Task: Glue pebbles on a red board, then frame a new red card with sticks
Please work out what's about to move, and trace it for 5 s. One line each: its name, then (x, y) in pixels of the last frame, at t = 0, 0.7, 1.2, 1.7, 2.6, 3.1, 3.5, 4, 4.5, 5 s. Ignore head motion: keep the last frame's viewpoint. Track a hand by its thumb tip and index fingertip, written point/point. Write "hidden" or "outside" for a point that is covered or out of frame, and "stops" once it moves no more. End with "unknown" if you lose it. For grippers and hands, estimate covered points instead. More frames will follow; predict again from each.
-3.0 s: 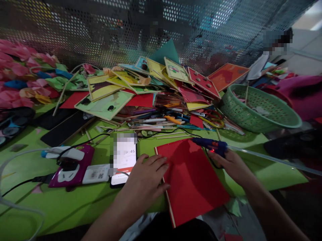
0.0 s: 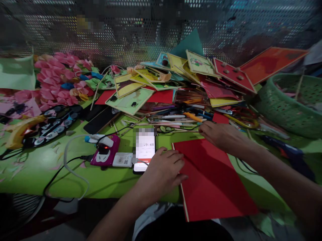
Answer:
thin wooden stick: (187, 133) (193, 142) (193, 142) (192, 143) (191, 142) (190, 141) (189, 141) (194, 139) stops
left hand: (187, 177)/(186, 165) (189, 179)/(185, 165) (188, 179)/(185, 165) (187, 178)/(186, 164) (187, 177)/(186, 164) (187, 177)/(187, 163) (187, 176)/(186, 164) (186, 174)/(187, 162) (182, 159)/(183, 144) (182, 157)/(180, 142)
right hand: (205, 131)/(203, 134) (209, 142)/(208, 141) (206, 142)/(204, 142) (205, 142)/(203, 143) (206, 141)/(202, 143) (205, 139)/(200, 141) (204, 138)/(200, 140) (217, 134)/(209, 133) (229, 140)/(221, 137) (225, 142)/(212, 137)

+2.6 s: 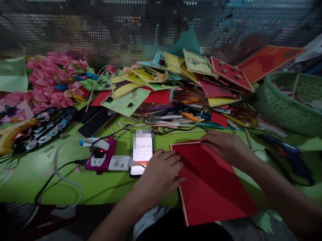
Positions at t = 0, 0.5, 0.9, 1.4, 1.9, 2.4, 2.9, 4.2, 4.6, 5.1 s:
left hand: (186, 179)/(185, 166) (186, 179)/(185, 165) (185, 179)/(185, 165) (185, 176)/(185, 163) (180, 161)/(181, 145) (181, 159)/(179, 143) (180, 158)/(179, 144) (181, 156)/(180, 142) (184, 157)/(179, 145) (195, 156)/(181, 147)
right hand: (204, 142)/(201, 144) (203, 139)/(199, 142) (202, 139)/(198, 141) (215, 134)/(208, 134) (228, 140)/(220, 138) (224, 143)/(211, 137) (222, 143)/(210, 137) (228, 140)/(217, 132) (218, 143)/(207, 138) (205, 148)/(198, 140)

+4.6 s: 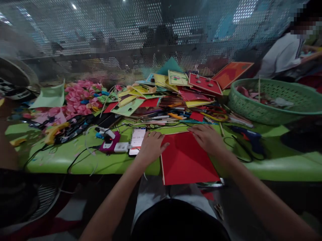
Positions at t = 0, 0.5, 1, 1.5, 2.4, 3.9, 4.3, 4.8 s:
left hand: (168, 143)/(165, 136) (175, 142)/(167, 138) (171, 143)/(166, 136) (170, 142)/(166, 135) (173, 144)/(167, 139) (173, 143)/(170, 137) (173, 144)/(169, 137) (172, 141)/(168, 133)
right hand: (193, 133)/(187, 130) (185, 138)/(181, 133) (181, 141)/(182, 133) (182, 141)/(181, 134) (183, 140)/(182, 133) (182, 140)/(180, 132) (183, 140)/(179, 132) (193, 134)/(191, 124)

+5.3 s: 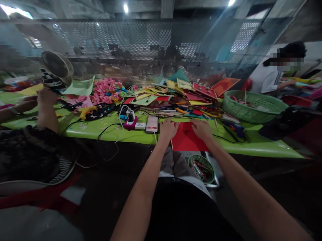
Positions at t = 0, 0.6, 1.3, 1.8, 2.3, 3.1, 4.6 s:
right hand: (193, 125)/(189, 121) (192, 126)/(188, 122) (199, 121)/(199, 119) (198, 119)/(197, 118) (204, 118)/(206, 116) (204, 120)/(202, 118) (196, 132)/(192, 126)

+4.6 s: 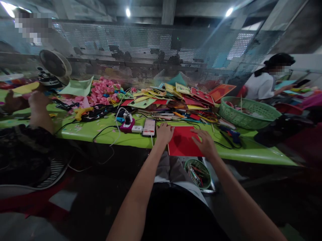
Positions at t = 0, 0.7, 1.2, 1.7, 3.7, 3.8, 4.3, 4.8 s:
thin wooden stick: (181, 127) (176, 126) (168, 132) (165, 133) (165, 138) stops
left hand: (173, 130)/(170, 126) (172, 131)/(168, 133) (170, 141)/(165, 143) (167, 137)/(166, 137) (169, 133)/(167, 129) (169, 132)/(167, 129) (169, 132)/(167, 128) (170, 130)/(168, 126)
right hand: (193, 136)/(189, 131) (200, 156)/(192, 152) (207, 152)/(199, 149) (208, 140)/(202, 135) (187, 123)/(186, 124) (189, 123)/(187, 124) (194, 127)/(192, 127) (192, 124)/(189, 126)

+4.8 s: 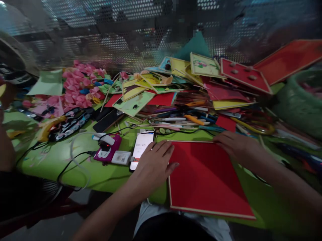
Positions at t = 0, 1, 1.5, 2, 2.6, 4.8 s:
blue hot glue gun: (308, 159) (308, 159) (308, 159) (308, 159) (308, 159) (226, 157)
red card with stick edging: (206, 176) (206, 176) (206, 175) (210, 176) (213, 185) (208, 183)
thin wooden stick: (169, 173) (169, 173) (170, 172) (174, 176) (174, 177) (173, 179)
left hand: (178, 161)/(175, 147) (178, 158)/(177, 145) (182, 179)/(181, 158) (188, 189)/(185, 165) (188, 206)/(185, 179) (180, 203)/(179, 182)
right hand: (219, 142)/(213, 142) (226, 141)/(218, 142) (219, 139)/(217, 141) (219, 137)/(216, 139) (192, 161)/(179, 150) (209, 167)/(208, 160)

